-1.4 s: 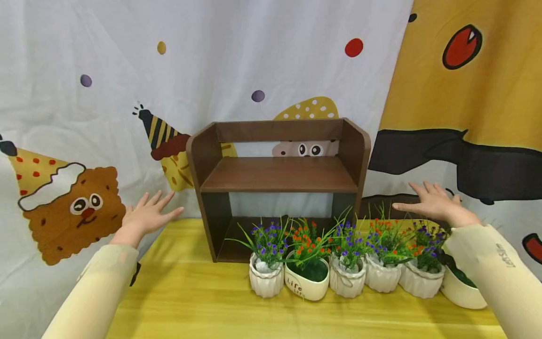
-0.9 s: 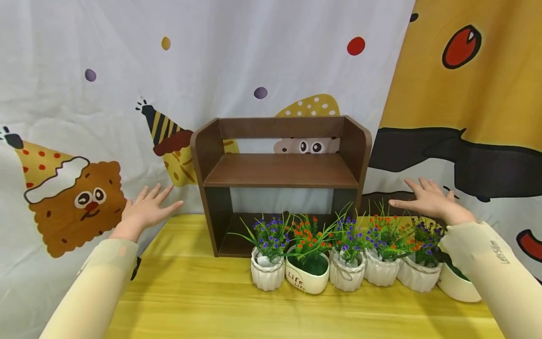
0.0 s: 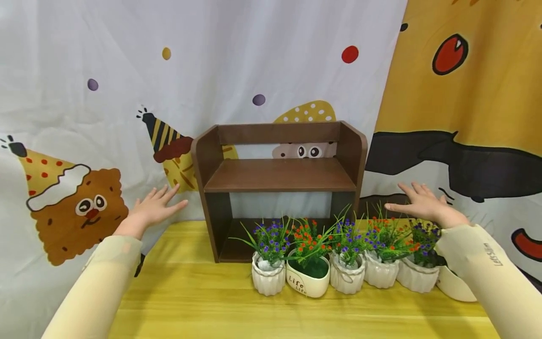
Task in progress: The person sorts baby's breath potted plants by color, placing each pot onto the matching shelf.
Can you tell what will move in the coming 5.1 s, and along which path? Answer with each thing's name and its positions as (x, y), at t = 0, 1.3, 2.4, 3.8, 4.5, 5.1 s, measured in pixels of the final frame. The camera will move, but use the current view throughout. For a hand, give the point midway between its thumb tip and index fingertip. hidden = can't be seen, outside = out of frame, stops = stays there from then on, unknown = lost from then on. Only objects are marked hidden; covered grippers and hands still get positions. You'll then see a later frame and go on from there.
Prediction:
left hand: (183, 195) (182, 191) (193, 200) (207, 215) stops
right hand: (398, 194) (408, 182) (344, 230) (283, 315) (282, 287) (276, 280)

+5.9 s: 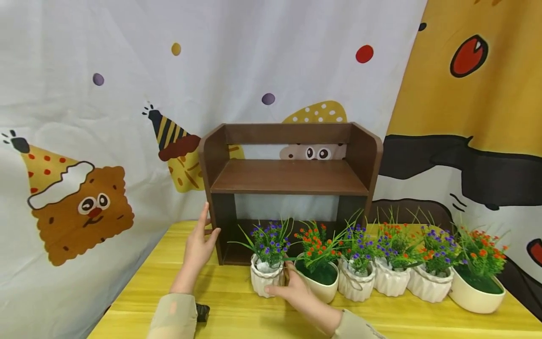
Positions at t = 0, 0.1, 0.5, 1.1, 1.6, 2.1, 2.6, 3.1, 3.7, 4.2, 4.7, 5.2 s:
purple baby's breath in white ribbed pot: (268, 266) (268, 266) (268, 266) (266, 267) (265, 268) (264, 269) (263, 266) (263, 259) (261, 253) (263, 243) (268, 232) (273, 217)
right hand: (275, 274) (273, 273) (267, 269) (263, 266) (263, 264) (263, 265) (263, 265) (264, 258) (260, 256) (261, 246) (266, 233) (272, 217)

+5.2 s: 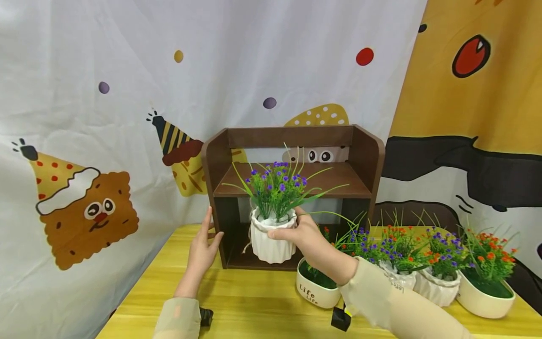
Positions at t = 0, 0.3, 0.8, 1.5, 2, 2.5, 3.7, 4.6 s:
purple baby's breath in white ribbed pot: (274, 220) (274, 210) (277, 193) (275, 172) (265, 164) (257, 157) (248, 152) (241, 155)
right hand: (274, 220) (275, 211) (277, 194) (275, 171) (266, 161) (256, 156) (245, 148) (237, 151)

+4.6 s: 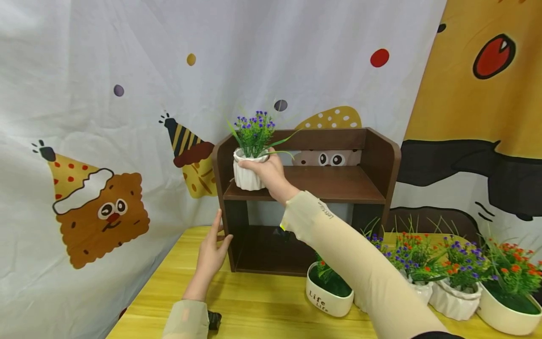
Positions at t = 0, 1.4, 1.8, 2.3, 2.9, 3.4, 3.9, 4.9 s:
right hand: (248, 154) (248, 156) (246, 157) (250, 158) (265, 167) (280, 214) (292, 297) (356, 309)

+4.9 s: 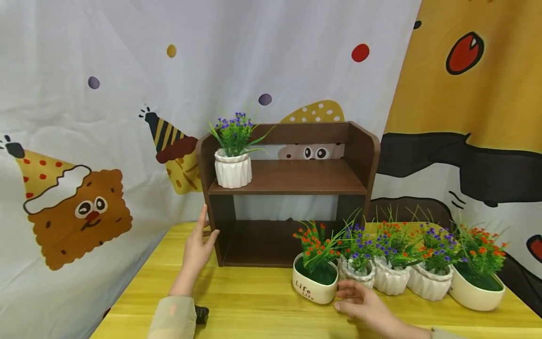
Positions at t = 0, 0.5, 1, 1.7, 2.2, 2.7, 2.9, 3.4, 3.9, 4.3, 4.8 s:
orange baby's breath in cream 'Life' pot: (316, 271) (316, 271) (312, 270) (308, 269) (308, 270) (303, 273) (298, 270) (287, 271) (283, 271) (279, 268) (272, 260)
right hand: (340, 296) (337, 293) (331, 290) (317, 275) (313, 276) (308, 277) (303, 275) (293, 278) (289, 278) (285, 276) (278, 268)

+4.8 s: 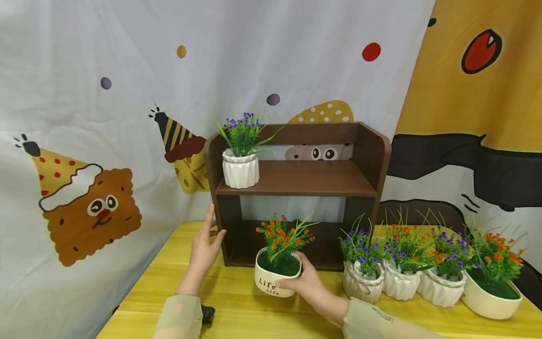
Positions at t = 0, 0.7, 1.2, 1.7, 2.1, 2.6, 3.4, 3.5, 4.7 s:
orange baby's breath in cream 'Life' pot: (279, 262) (271, 252) (267, 249) (266, 246) (265, 243) (262, 240) (256, 238) (256, 238) (250, 233)
right hand: (284, 269) (276, 258) (273, 254) (270, 251) (269, 247) (266, 244) (261, 241) (261, 240) (263, 235)

